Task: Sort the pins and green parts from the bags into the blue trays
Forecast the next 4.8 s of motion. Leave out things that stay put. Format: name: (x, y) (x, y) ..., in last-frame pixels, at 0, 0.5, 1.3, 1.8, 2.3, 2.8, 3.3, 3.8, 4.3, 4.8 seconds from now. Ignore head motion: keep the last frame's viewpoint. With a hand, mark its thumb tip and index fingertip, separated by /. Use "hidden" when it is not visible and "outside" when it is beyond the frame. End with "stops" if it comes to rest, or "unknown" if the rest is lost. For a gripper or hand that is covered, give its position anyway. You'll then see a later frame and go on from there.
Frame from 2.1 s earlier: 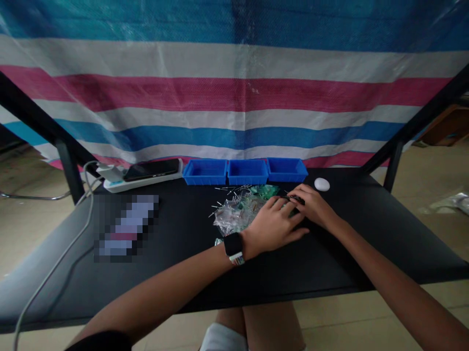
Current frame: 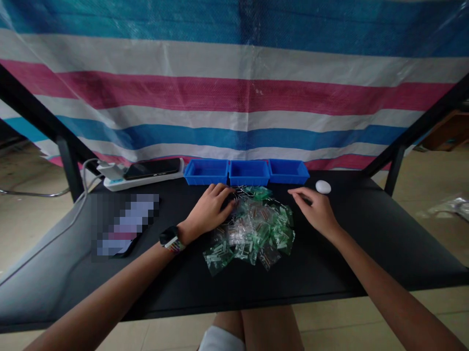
pile of green and clear parts bags: (253, 229) (252, 234) (246, 242) (246, 243) (240, 246) (241, 247) (243, 244) stops
small clear bag of pins: hidden hidden hidden hidden hidden hidden hidden (259, 218) (246, 201) (248, 204)
left hand: (236, 201)/(237, 194) (249, 200)/(251, 191) (251, 212)/(252, 191) (247, 211)/(247, 200) (249, 233)/(262, 210) (254, 228)/(262, 208) (255, 224)/(259, 204) (247, 201)/(249, 203) (244, 197)/(241, 198) (245, 202)/(243, 195)
right hand: (292, 196)/(286, 194) (271, 208)/(267, 189) (266, 200)/(261, 193) (267, 205)/(257, 196) (264, 290)/(255, 241) (268, 242)/(257, 217) (271, 254)/(266, 245) (273, 218)/(267, 221) (250, 198)/(250, 200) (252, 201)/(252, 196)

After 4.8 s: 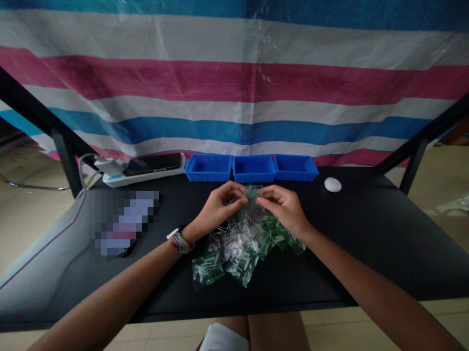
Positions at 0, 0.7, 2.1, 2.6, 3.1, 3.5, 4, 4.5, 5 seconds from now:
small clear bag of pins: (252, 203) (252, 206) (249, 207) (250, 205) (252, 210) (247, 210) (224, 179) (215, 171) (214, 169)
left hand: (250, 201)/(247, 194) (250, 206)/(244, 198) (236, 193)/(238, 213) (247, 203)/(248, 202) (250, 205)/(244, 208) (242, 195)/(240, 217) (224, 177)/(222, 180) (210, 174)/(212, 170) (249, 208)/(246, 208)
right hand: (256, 200)/(257, 195) (256, 202)/(257, 198) (261, 204)/(256, 204) (261, 209)/(250, 208) (258, 203)/(261, 204) (261, 209)/(253, 210) (258, 218)/(249, 210) (258, 209)/(249, 211) (257, 201)/(255, 199)

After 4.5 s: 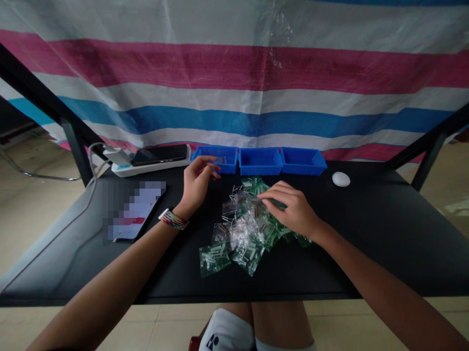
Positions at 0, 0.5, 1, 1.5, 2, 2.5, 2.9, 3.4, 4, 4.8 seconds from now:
small clear bag of pins: (255, 204) (260, 198) (256, 199) (255, 200) (257, 199) (257, 199) (256, 196) (256, 202) (245, 181) (218, 160)
left hand: (217, 165)/(218, 161) (256, 198)/(253, 199) (256, 196)/(250, 201) (252, 191)/(245, 206) (257, 195)/(255, 202) (255, 195)/(255, 199) (250, 187)/(248, 209) (257, 196)/(253, 212) (243, 178)/(240, 185) (212, 163)/(214, 156)
right hand: (265, 200)/(256, 202) (264, 192)/(261, 190) (260, 200)/(262, 194) (262, 199)/(265, 197) (268, 197)/(261, 198) (260, 201)/(261, 193) (261, 200)/(264, 191) (266, 207)/(256, 208) (274, 194)/(264, 193) (260, 222)/(251, 211)

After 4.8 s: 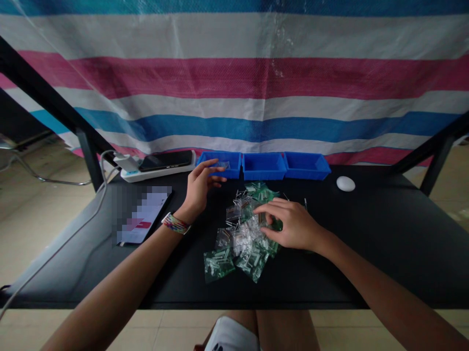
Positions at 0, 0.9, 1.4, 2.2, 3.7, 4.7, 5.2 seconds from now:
small clear bag of pins: (257, 220) (268, 208) (261, 210) (262, 211) (263, 211) (225, 166) (222, 165)
left hand: (216, 169)/(218, 162) (267, 212)/(259, 218) (261, 207)/(254, 216) (265, 209)/(259, 219) (261, 200)/(259, 214) (224, 171)/(226, 163) (231, 177)/(230, 177)
right hand: (263, 227)/(255, 216) (270, 199)/(273, 190) (263, 211)/(266, 206) (270, 214)/(262, 215) (271, 203)/(268, 205) (266, 215)/(260, 214) (263, 220)/(257, 210)

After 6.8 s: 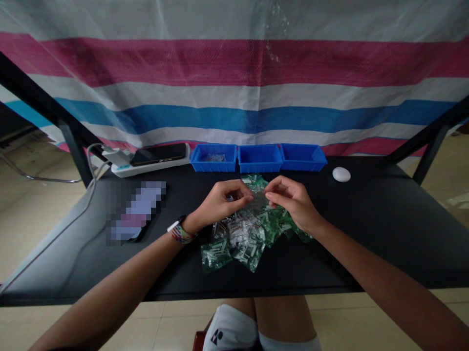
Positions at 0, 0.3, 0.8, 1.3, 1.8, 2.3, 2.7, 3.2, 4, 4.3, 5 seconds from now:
small clear bag of pins: (259, 200) (258, 199) (256, 197) (255, 200) (256, 201) (257, 201) (256, 200) (256, 204) (255, 201) (255, 200) (219, 160)
left hand: (255, 199)/(251, 202) (254, 196)/(249, 201) (255, 196)/(246, 202) (254, 195)/(247, 201) (254, 194)/(248, 200) (255, 197)/(248, 202) (253, 191)/(241, 213) (259, 202)/(252, 208) (249, 187)/(248, 209) (252, 190)/(251, 208) (220, 162)/(221, 164)
right hand: (264, 194)/(267, 193) (263, 196)/(264, 193) (260, 197)/(261, 197) (262, 194)/(263, 195) (262, 195)/(263, 193) (261, 196)/(265, 195) (264, 194)/(266, 194) (267, 203)/(253, 204) (262, 198)/(265, 197) (266, 201)/(259, 203) (260, 207)/(252, 201)

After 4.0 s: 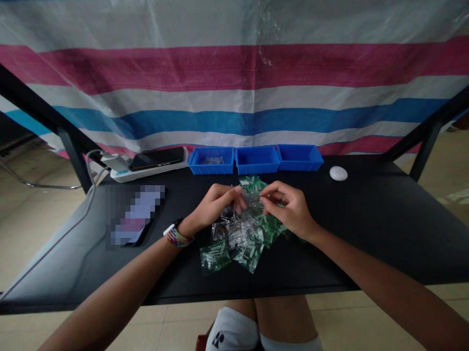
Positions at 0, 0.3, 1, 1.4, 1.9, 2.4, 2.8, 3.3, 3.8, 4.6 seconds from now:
small clear bag of pins: (251, 203) (251, 202) (217, 162) (214, 160) stops
small clear bag of pins: hidden hidden hidden (254, 204) (256, 194) (254, 201) (252, 199) (253, 199) (252, 198) (243, 178)
left hand: (246, 189)/(246, 210) (249, 191)/(249, 209) (218, 165)/(218, 166) (219, 169)/(224, 172) (253, 201)/(249, 204) (251, 197)/(242, 208) (248, 188)/(248, 208) (250, 192)/(246, 198) (245, 185)/(242, 207) (237, 179)/(236, 183)
right hand: (259, 200)/(262, 198) (263, 202)/(256, 204) (258, 208)/(250, 203) (263, 198)/(256, 201) (261, 193)/(263, 191) (258, 198)/(263, 197) (261, 199)/(257, 201) (263, 194)/(261, 182) (260, 195)/(262, 194) (262, 199)/(258, 194)

